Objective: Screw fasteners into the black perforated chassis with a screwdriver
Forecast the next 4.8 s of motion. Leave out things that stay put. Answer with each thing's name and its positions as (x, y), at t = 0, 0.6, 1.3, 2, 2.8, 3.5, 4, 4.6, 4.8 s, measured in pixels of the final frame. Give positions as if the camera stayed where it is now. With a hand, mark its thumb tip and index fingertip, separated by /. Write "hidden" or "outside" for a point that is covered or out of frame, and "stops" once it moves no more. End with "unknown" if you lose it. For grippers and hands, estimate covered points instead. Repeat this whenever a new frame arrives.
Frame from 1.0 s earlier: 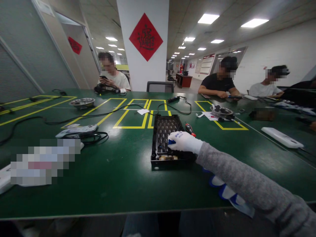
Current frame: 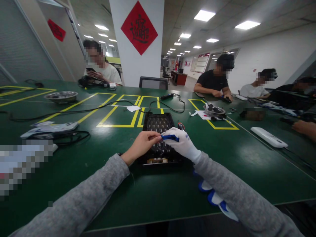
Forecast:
red and black screwdriver: (181, 126) (181, 126) (181, 126) (181, 126) (181, 126) (183, 131) (192, 111) (183, 125) (184, 125)
left hand: (162, 138)/(163, 139) (162, 139)/(161, 138) (160, 141)/(162, 139) (160, 140)/(159, 153) (165, 148)/(164, 157) (166, 147)/(167, 155) (166, 145)/(167, 152) (168, 149)/(170, 150) (170, 151)/(168, 149)
right hand: (165, 140)/(161, 136) (164, 142)/(163, 133) (164, 140)/(165, 138) (168, 157)/(165, 154) (165, 154)/(164, 150) (182, 134)/(189, 132) (190, 117)/(182, 118) (174, 128)/(171, 127) (174, 129)/(169, 126)

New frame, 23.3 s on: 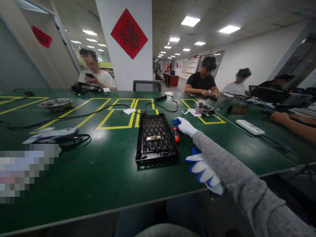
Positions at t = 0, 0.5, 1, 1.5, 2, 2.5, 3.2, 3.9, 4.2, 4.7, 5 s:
red and black screwdriver: (176, 133) (177, 125) stops
right hand: (178, 127)/(172, 123) (177, 121)/(176, 121) (177, 119)/(179, 120) (177, 118)/(181, 123) (158, 131)/(157, 127) (157, 138)/(154, 133) (156, 140)/(153, 130) (156, 139)/(154, 133) (156, 138)/(155, 136) (158, 137)/(156, 135) (160, 135)/(158, 134)

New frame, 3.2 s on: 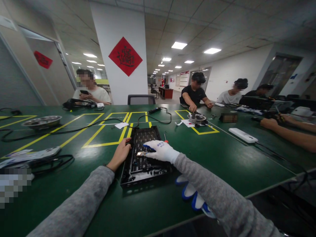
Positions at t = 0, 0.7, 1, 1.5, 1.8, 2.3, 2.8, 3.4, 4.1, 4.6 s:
small brass-colored metal part: (143, 154) (143, 154) (143, 155) (146, 156) (149, 155) (147, 155) (139, 165) (140, 172) stops
right hand: (146, 156)/(144, 145) (146, 155)/(144, 149) (146, 154)/(145, 151) (148, 153)/(146, 151) (150, 150)/(149, 149) (147, 154)/(148, 147) (143, 162)/(142, 160) (144, 169)/(145, 167) (144, 171)/(143, 169) (144, 171)/(143, 168)

